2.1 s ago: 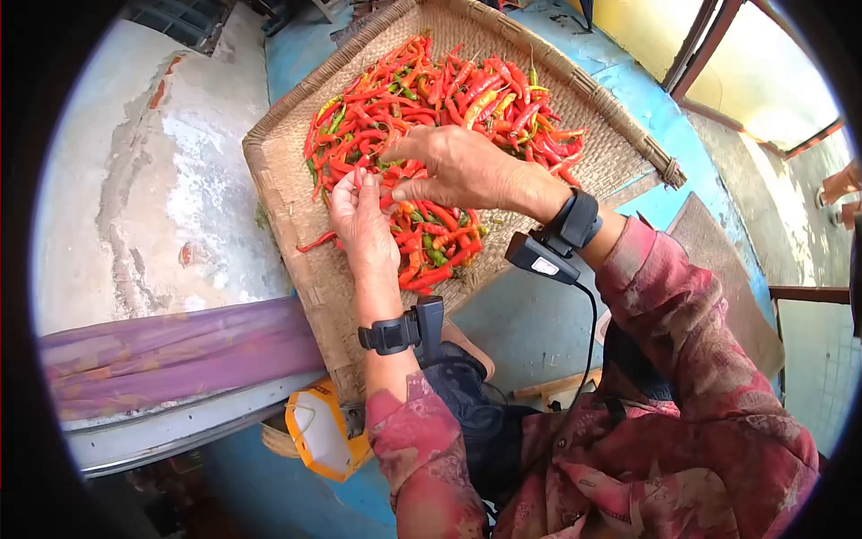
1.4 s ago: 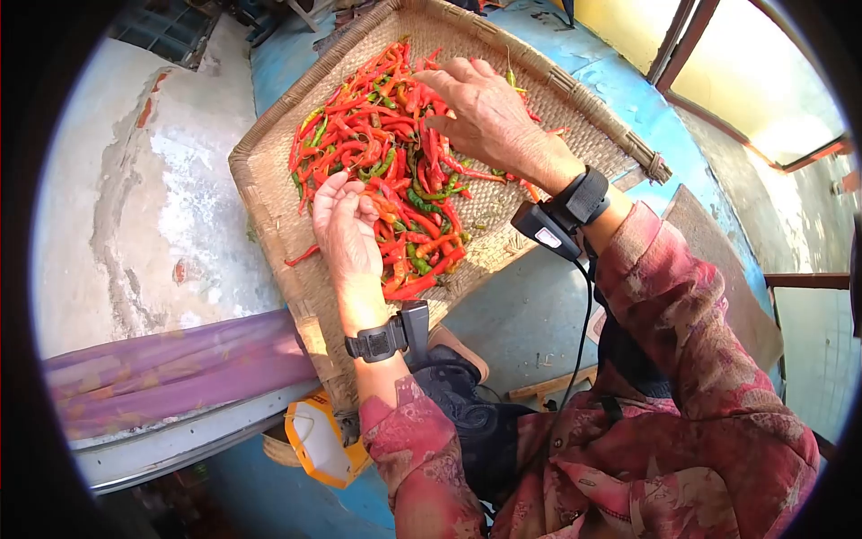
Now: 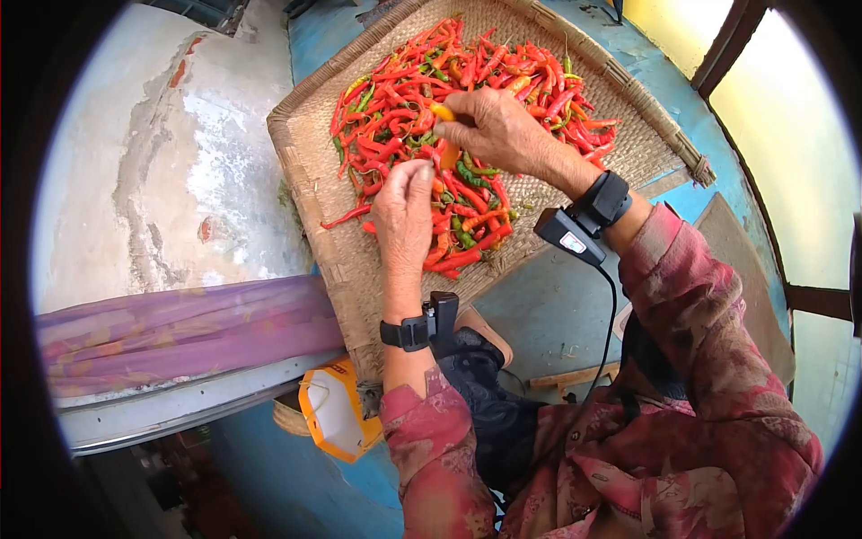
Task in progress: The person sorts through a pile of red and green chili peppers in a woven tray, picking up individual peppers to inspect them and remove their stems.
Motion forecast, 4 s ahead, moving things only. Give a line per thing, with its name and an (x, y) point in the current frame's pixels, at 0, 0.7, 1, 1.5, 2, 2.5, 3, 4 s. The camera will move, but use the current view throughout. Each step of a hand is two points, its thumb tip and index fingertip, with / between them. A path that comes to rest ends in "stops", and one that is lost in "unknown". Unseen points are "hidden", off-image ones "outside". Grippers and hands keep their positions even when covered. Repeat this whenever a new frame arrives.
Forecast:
yellow-orange chili pepper: (442, 112) (516, 91) stops
orange-red chili pepper: (448, 154) (454, 128) (470, 84) hidden hidden hidden hidden hidden
slender red chili pepper: (346, 217) (346, 217) (346, 217) (354, 204) (362, 192) (370, 180) (388, 160) (393, 227)
red chili pepper: hidden hidden hidden hidden hidden (386, 167) (429, 109) hidden
plump red chili pepper: hidden hidden hidden hidden hidden hidden (377, 126) (348, 172)
left hand: (427, 170)/(423, 168) (469, 157)/(447, 150) (400, 172)/(392, 160) (358, 228)/(351, 220) (442, 225)/(394, 201) (402, 174)/(379, 161) (413, 157)/(388, 137) (371, 172)/(348, 158)
right hand: (438, 128)/(451, 124) (465, 150)/(485, 146) (480, 110)/(490, 103) (473, 100)/(472, 84) (467, 112)/(462, 99) (463, 141)/(453, 130) (467, 121)/(467, 112) (466, 85)/(472, 61)

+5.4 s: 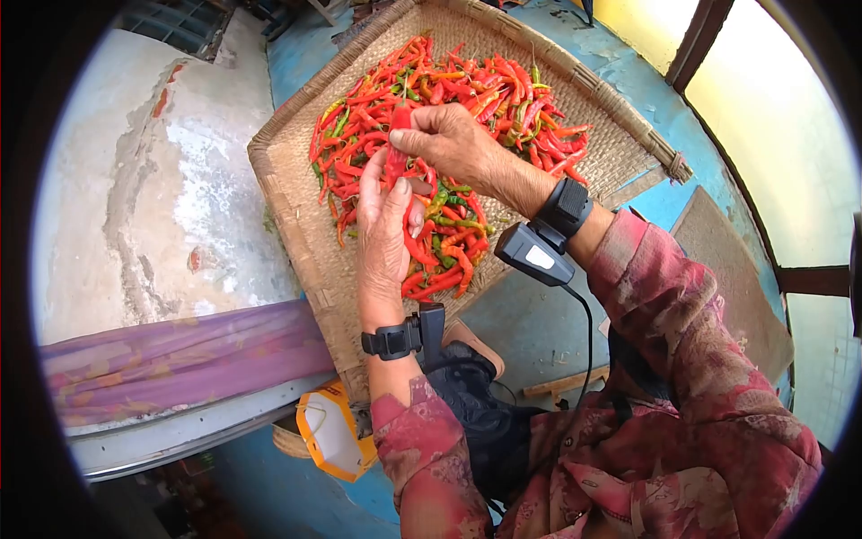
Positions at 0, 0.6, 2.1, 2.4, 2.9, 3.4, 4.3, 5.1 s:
slender red chili pepper: (416, 248) (386, 192) hidden hidden hidden hidden hidden hidden
plump red chili pepper: hidden hidden (340, 192) (364, 184) (457, 65) hidden hidden hidden
long red chili pepper: hidden hidden (394, 216) (397, 215) (419, 212) (457, 105) hidden hidden
curled orange-red chili pepper: hidden hidden hidden hidden hidden (390, 167) (524, 51) (533, 56)
left hand: (397, 177)/(389, 150) (358, 181)/(340, 163) (354, 200)/(343, 190) (385, 199)/(373, 183) (377, 201)/(372, 187) (387, 176)/(384, 165) (436, 175)/(424, 166) (409, 124)/(374, 97)
right hand: (392, 133)/(398, 151) (398, 200)/(400, 182) (418, 173)/(412, 151) (401, 213)/(401, 197) (428, 126)/(440, 108) (471, 128)/(471, 111) (501, 86)/(505, 73) (506, 87)/(517, 38)

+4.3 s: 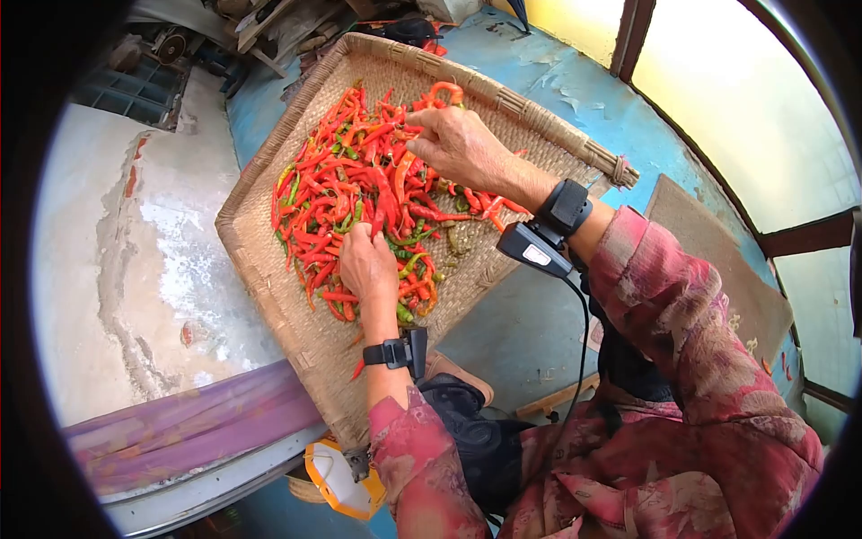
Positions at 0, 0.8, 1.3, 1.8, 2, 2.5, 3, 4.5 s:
long curved orange-red chili pepper: hidden hidden hidden hidden hidden (354, 297) (358, 300) (371, 320)
left hand: (378, 235)/(366, 228) (350, 184)/(315, 163) (329, 206)/(310, 197) (339, 270)/(311, 264) (352, 259)/(329, 251) (316, 268)/(300, 260) (318, 271)/(307, 264) (324, 274)/(322, 260)
right hand: (410, 145)/(415, 128) (412, 148)/(415, 91) (397, 165)/(382, 140) (380, 242)/(365, 231) (379, 256)/(353, 231) (361, 229)/(354, 223) (344, 270)/(339, 259) (328, 256)/(339, 250)

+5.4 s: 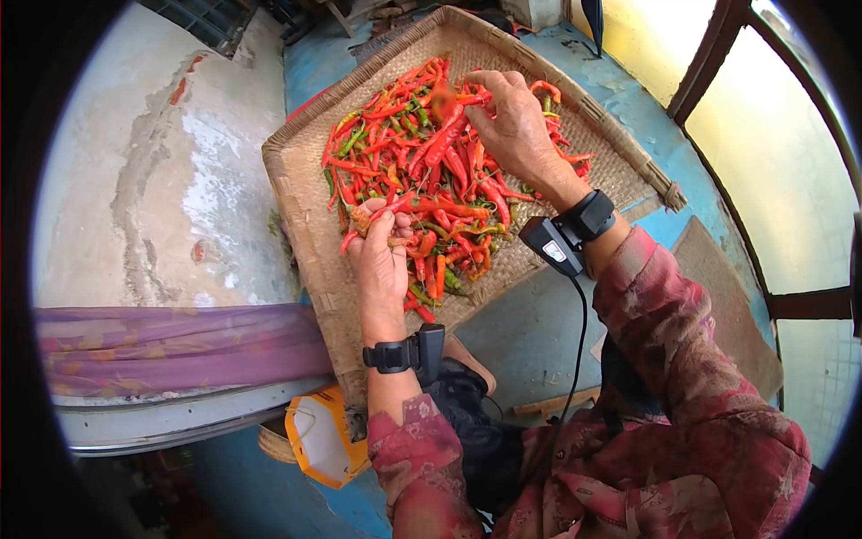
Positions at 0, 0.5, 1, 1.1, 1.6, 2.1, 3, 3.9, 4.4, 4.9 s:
thin red chili pepper: (381, 214) (373, 220) (359, 216) (363, 207) (372, 201) (383, 192) hidden hidden hidden hidden
left hand: (386, 212)/(380, 201) (386, 205)/(382, 199) (367, 205)/(365, 208) (378, 202)/(375, 203) (375, 208)/(374, 200) (376, 198)/(384, 186) (459, 209)/(444, 184) (376, 215)/(378, 215) (374, 216)/(372, 215) (358, 208)/(356, 204)
right hand: (471, 108)/(471, 91) (417, 212)/(410, 193) (436, 150)/(442, 124) (411, 206)/(408, 181) (460, 125)/(473, 118) (415, 218)/(424, 213) (494, 110)/(505, 93) (413, 219)/(410, 203) (450, 148)/(451, 125) (437, 145)/(443, 131)

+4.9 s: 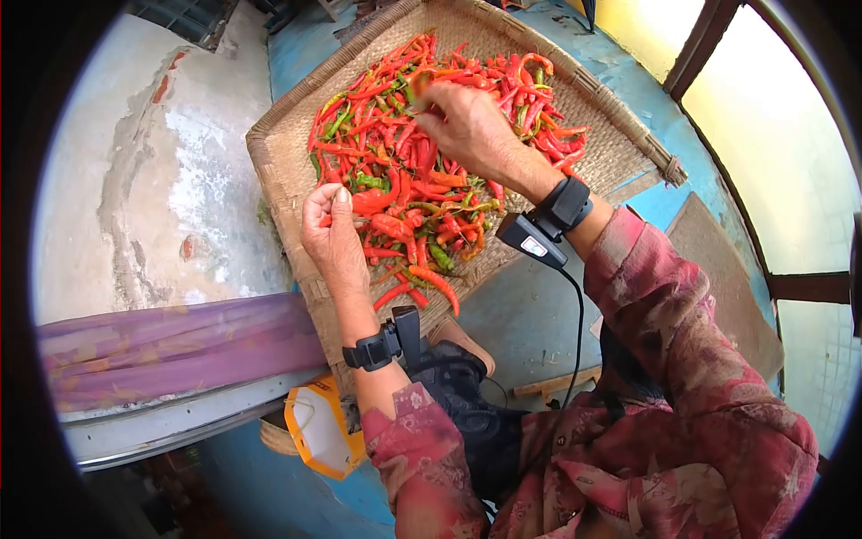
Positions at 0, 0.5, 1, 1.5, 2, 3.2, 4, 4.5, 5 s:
tapered red chili pepper: (366, 203) (361, 210) (352, 189) (367, 171) (383, 177) hidden hidden hidden hidden
red chili pepper: hidden hidden hidden hidden hidden (387, 187) (395, 146) hidden hidden
left hand: (340, 190)/(339, 186) (352, 181)/(354, 180) (314, 194)/(316, 192) (376, 182)/(354, 166) (339, 186)/(324, 179) (386, 197)/(372, 181) (376, 169)/(387, 168) (317, 185)/(325, 184) (421, 287)/(429, 267)
right hand: (422, 120)/(427, 104) (371, 182)/(380, 180) (422, 114)/(424, 75) (404, 173)/(405, 160) (388, 195)/(379, 160) (412, 190)/(402, 166) (413, 155)/(424, 144) (435, 159)/(429, 145) (447, 208)/(445, 197)

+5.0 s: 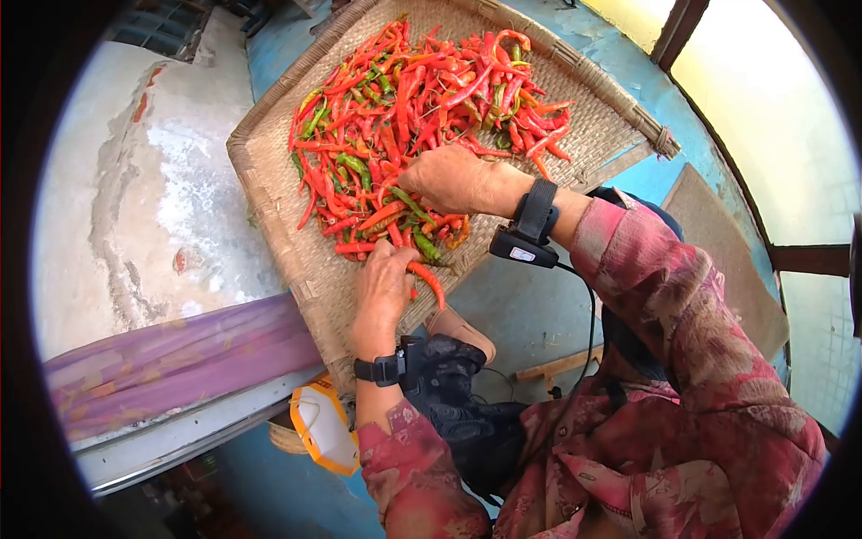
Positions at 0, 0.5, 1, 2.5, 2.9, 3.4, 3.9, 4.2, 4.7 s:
long curved orange-red chili pepper: (428, 279) (303, 204) hidden hidden hidden hidden hidden hidden hidden
short red chili pepper: hidden hidden hidden hidden hidden hidden (373, 132) (326, 160) hidden
left hand: (407, 279)/(414, 259) (321, 211)/(312, 210) (383, 198)/(374, 197) (316, 200)/(308, 199) (402, 283)/(387, 283) (330, 209)/(317, 197) (363, 169)/(346, 162) (364, 173)/(357, 162) (410, 178)/(405, 174)
right hand: (427, 198)/(423, 187) (413, 156)/(415, 149) (424, 119)/(427, 113) (436, 170)/(435, 165) (413, 160)/(417, 150) (470, 97)/(469, 86) (388, 153)/(397, 142) (397, 146)/(392, 139) (457, 153)/(462, 143)

